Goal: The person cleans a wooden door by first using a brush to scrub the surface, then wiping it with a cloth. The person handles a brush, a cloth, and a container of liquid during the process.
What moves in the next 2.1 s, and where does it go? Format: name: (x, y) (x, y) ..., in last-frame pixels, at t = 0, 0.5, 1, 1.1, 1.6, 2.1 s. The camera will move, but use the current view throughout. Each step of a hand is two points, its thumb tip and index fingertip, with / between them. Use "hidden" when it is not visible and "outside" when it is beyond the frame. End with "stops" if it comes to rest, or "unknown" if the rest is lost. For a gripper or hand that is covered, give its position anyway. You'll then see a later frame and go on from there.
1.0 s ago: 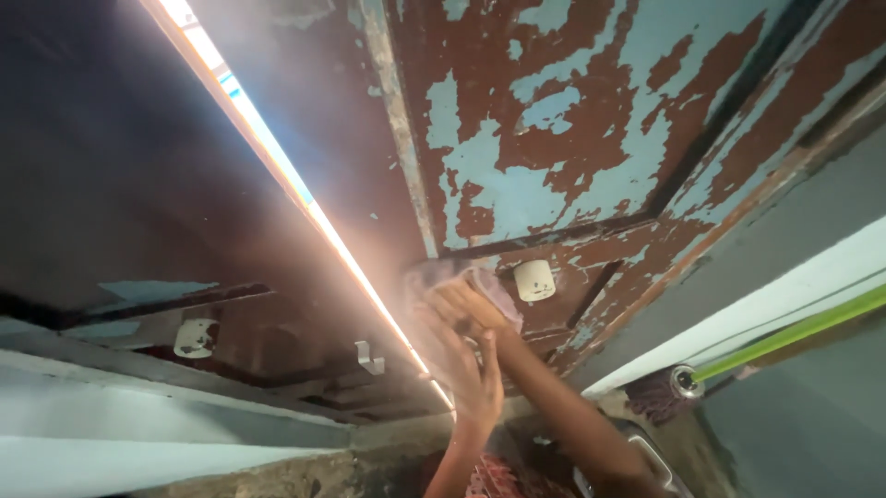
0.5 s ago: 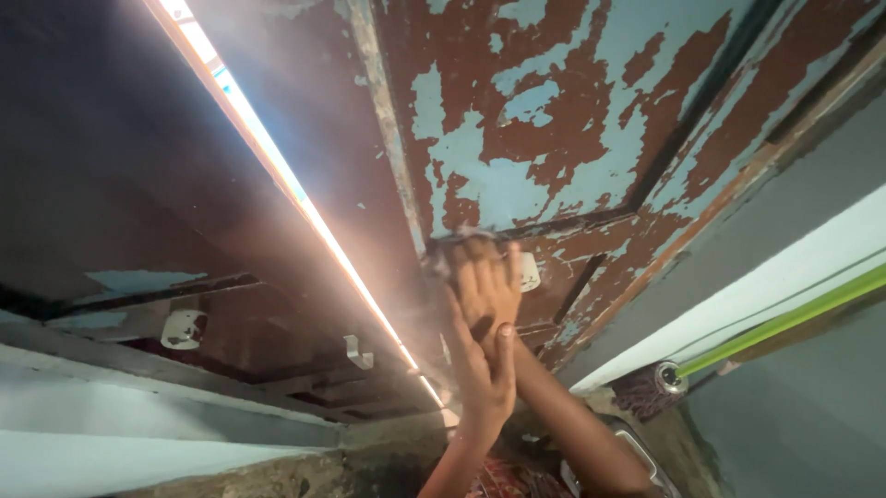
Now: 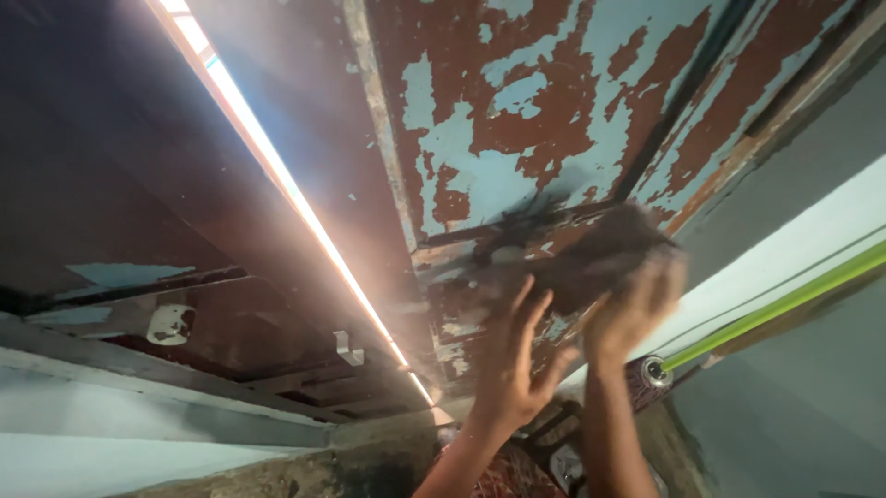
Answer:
pale pinkish-purple cloth: (613, 253) (515, 239) (554, 234) (565, 236) (612, 232) (615, 262)
left hand: (574, 349)/(542, 289) (518, 300)/(513, 283) (507, 288)/(517, 267) (509, 288)/(519, 267) (512, 288)/(523, 266) (516, 286)/(526, 265)
right hand: (646, 261)/(646, 247) (538, 254)/(533, 241) (540, 245)/(538, 218) (559, 240)/(561, 215) (611, 232)/(627, 208) (603, 262)/(635, 239)

